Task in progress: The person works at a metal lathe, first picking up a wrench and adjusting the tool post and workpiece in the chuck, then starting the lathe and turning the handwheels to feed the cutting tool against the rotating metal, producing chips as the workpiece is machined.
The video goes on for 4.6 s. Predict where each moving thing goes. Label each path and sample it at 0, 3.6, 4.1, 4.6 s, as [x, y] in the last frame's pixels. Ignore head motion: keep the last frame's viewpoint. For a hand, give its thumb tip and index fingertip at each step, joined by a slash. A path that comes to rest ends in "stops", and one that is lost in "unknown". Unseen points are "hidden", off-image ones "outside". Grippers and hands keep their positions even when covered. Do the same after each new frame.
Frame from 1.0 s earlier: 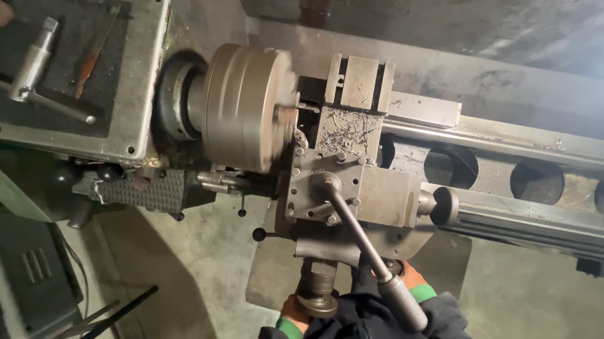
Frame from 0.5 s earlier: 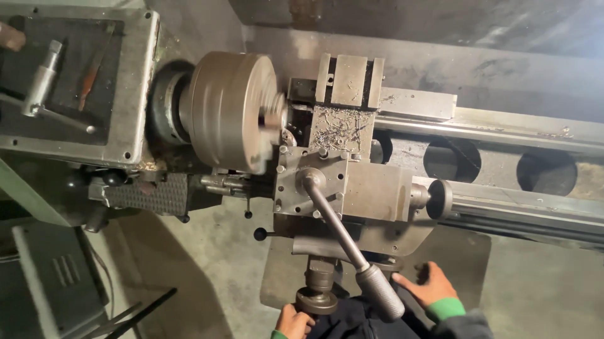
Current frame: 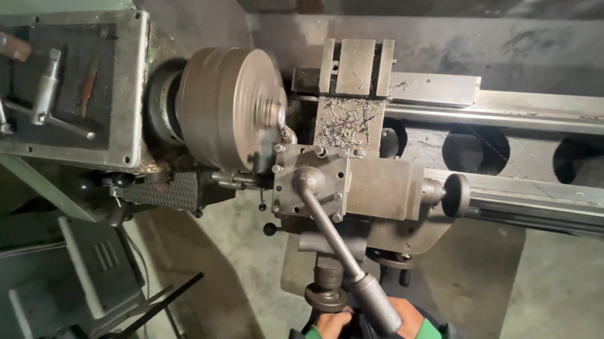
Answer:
dark carriage handwheel with crank handle: [392, 258] [394, 272] [395, 267] [398, 260]
right hand: [377, 324]/[367, 305] [396, 281]/[397, 264] [396, 272]/[412, 248] [372, 301]/[373, 285]

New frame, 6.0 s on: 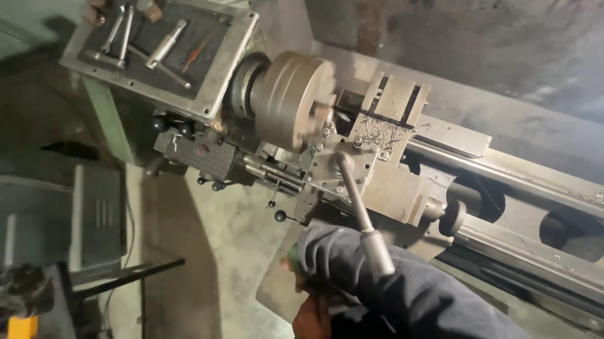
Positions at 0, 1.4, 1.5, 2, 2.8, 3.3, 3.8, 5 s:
left hand: [325, 303]/[320, 292] [301, 295]/[289, 280] [326, 307]/[301, 285] [339, 300]/[312, 283] [300, 278]/[312, 267] [339, 297]/[300, 279] [311, 297]/[313, 290] [341, 297]/[314, 284]
right hand: [286, 287]/[274, 271] [340, 299]/[315, 282] [340, 301]/[323, 282] [323, 294]/[303, 278] [336, 302]/[293, 282] [316, 289]/[298, 269] [298, 282]/[287, 273] [313, 294]/[308, 282]

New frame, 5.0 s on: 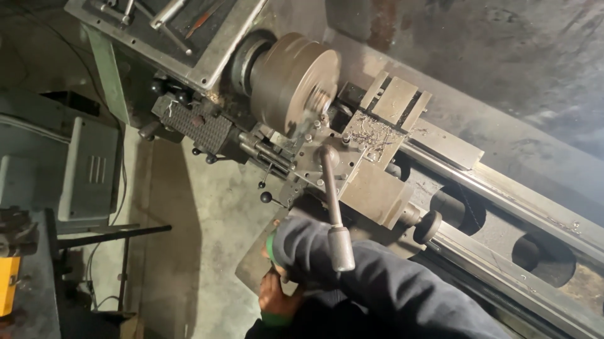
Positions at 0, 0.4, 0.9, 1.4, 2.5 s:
left hand: [304, 282]/[280, 266] [300, 284]/[291, 276] [284, 281]/[285, 282] [267, 250]/[280, 263] [302, 280]/[282, 265]
right hand: [277, 274]/[274, 262] [264, 276]/[260, 249] [279, 300]/[278, 263] [297, 287]/[281, 275] [269, 267]/[258, 251]

